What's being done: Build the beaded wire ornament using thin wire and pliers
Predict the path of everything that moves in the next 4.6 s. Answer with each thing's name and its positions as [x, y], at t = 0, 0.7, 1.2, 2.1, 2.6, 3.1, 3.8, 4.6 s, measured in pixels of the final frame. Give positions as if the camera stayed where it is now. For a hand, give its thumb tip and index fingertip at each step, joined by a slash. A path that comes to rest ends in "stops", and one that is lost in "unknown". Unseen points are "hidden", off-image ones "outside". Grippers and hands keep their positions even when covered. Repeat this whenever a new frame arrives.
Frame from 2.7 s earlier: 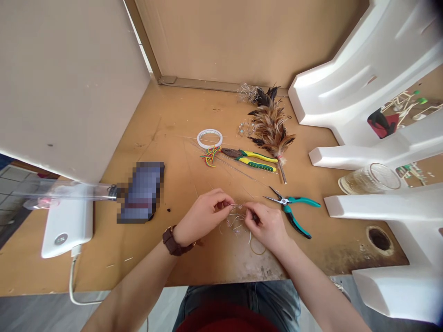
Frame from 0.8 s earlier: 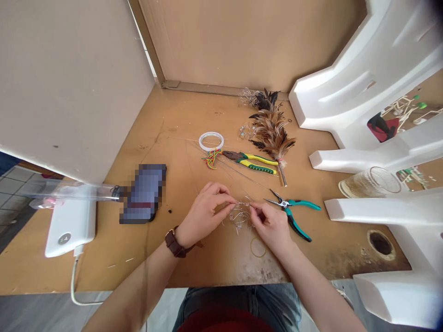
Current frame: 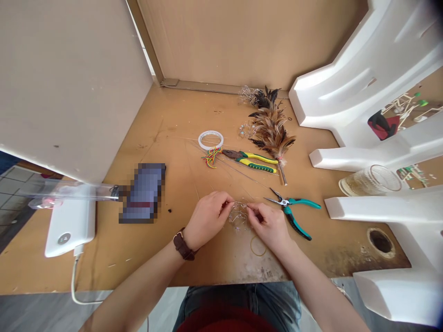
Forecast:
beaded wire ornament: [238, 216] [240, 216] [237, 227] [235, 226] [235, 227] [233, 234] [233, 252] [233, 257]
teal-handled needle-nose pliers: [289, 205] [289, 205] [289, 205] [289, 205] [289, 205] [289, 206] [295, 251] [291, 252]
left hand: [231, 203]/[233, 206] [234, 206]/[236, 210] [236, 200]/[235, 207] [236, 197]/[237, 206] [236, 200]/[237, 209] [237, 201]/[234, 211] [243, 218]/[241, 227] [245, 221]/[243, 230]
right hand: [250, 210]/[246, 209] [252, 210]/[247, 208] [248, 214]/[242, 211] [247, 216]/[244, 214] [250, 225]/[248, 215] [292, 225]/[294, 200] [316, 270]/[295, 246] [314, 273]/[292, 255]

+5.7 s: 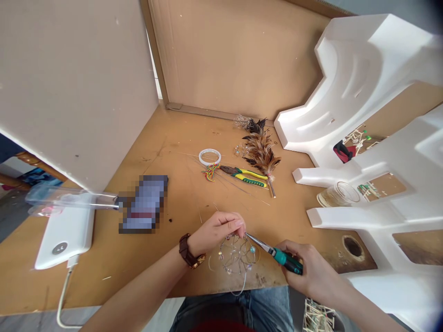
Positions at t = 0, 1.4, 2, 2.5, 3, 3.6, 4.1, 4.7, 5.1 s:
beaded wire ornament: [237, 255] [237, 261] [237, 263] [237, 263] [237, 261] [240, 252] [236, 254] [244, 240] [246, 234]
teal-handled needle-nose pliers: [278, 255] [284, 256] [284, 258] [283, 259] [283, 259] [289, 250] [273, 245] [273, 246] [273, 241]
left hand: [243, 222]/[240, 240] [250, 232]/[244, 251] [250, 233]/[244, 252] [250, 233]/[245, 252] [250, 231]/[244, 250] [245, 221]/[249, 236] [248, 224]/[251, 238] [247, 229]/[250, 222] [241, 215]/[243, 226]
right hand: [289, 269]/[281, 266] [299, 267]/[283, 252] [302, 272]/[286, 262] unknown

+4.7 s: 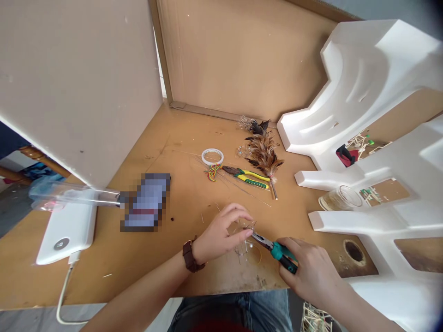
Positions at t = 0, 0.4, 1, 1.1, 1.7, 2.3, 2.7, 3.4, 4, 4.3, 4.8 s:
beaded wire ornament: [247, 242] [249, 235] [248, 240] [248, 239] [249, 249] [247, 250] [246, 250] [247, 253] [246, 252] [246, 251] [247, 228]
teal-handled needle-nose pliers: [276, 249] [275, 243] [279, 240] [284, 242] [290, 240] [285, 243] [286, 244] [288, 249] [288, 251] [288, 252] [276, 222]
left hand: [250, 230]/[253, 224] [244, 217]/[246, 228] [244, 217]/[245, 231] [243, 216]/[244, 231] [248, 223]/[247, 240] [247, 223]/[245, 239] [247, 224]/[245, 239] [248, 227]/[247, 242] [248, 228]/[246, 241] [248, 228]/[246, 241] [241, 209]/[243, 221]
right hand: [287, 261]/[278, 249] [283, 254]/[278, 241] [290, 248]/[284, 231] [294, 252]/[289, 234] [303, 250]/[289, 232] [296, 251]/[288, 236] [297, 251]/[289, 237] [301, 260]/[290, 245] [303, 263]/[290, 248] [304, 264]/[291, 251] [278, 228]/[278, 216]

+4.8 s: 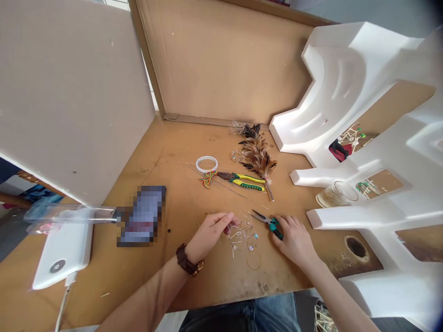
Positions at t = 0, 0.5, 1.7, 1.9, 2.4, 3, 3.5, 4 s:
beaded wire ornament: [242, 233] [241, 232] [242, 225] [241, 223] [242, 218] [247, 215] [247, 213] [243, 213]
teal-handled needle-nose pliers: [273, 224] [281, 214] stops
left hand: [234, 214]/[238, 226] [237, 215]/[239, 222] [235, 231]/[239, 219] [234, 227]/[237, 223] [236, 225]/[236, 223] [234, 214]/[236, 217] [236, 218]/[242, 218] [238, 218]/[236, 208]
right hand: [276, 229]/[275, 217] [249, 215]/[243, 215] [249, 213]/[242, 212] [249, 214]/[241, 211] [241, 232]/[242, 204] [252, 224]/[251, 202] [254, 224]/[251, 202] [246, 228]/[247, 203]

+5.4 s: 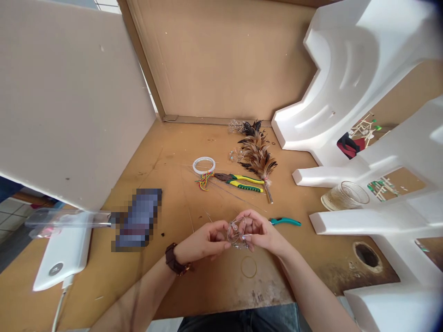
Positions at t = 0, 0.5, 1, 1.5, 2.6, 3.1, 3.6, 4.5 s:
beaded wire ornament: [237, 234] [239, 240] [238, 235] [239, 220] [239, 219] [236, 221] [235, 223] [239, 223]
left hand: [233, 246]/[235, 241] [231, 249]/[233, 255] [226, 229]/[225, 238] [227, 223]/[228, 211] [230, 225]/[231, 213] [230, 228]/[233, 213] [231, 228]/[232, 219] [234, 247]/[237, 210]
right hand: [243, 240]/[239, 221] [249, 243]/[242, 226] [247, 240]/[245, 226] [246, 231]/[245, 219] [245, 232]/[242, 219] [239, 233]/[241, 219] [234, 241]/[241, 223] [248, 214]/[247, 213]

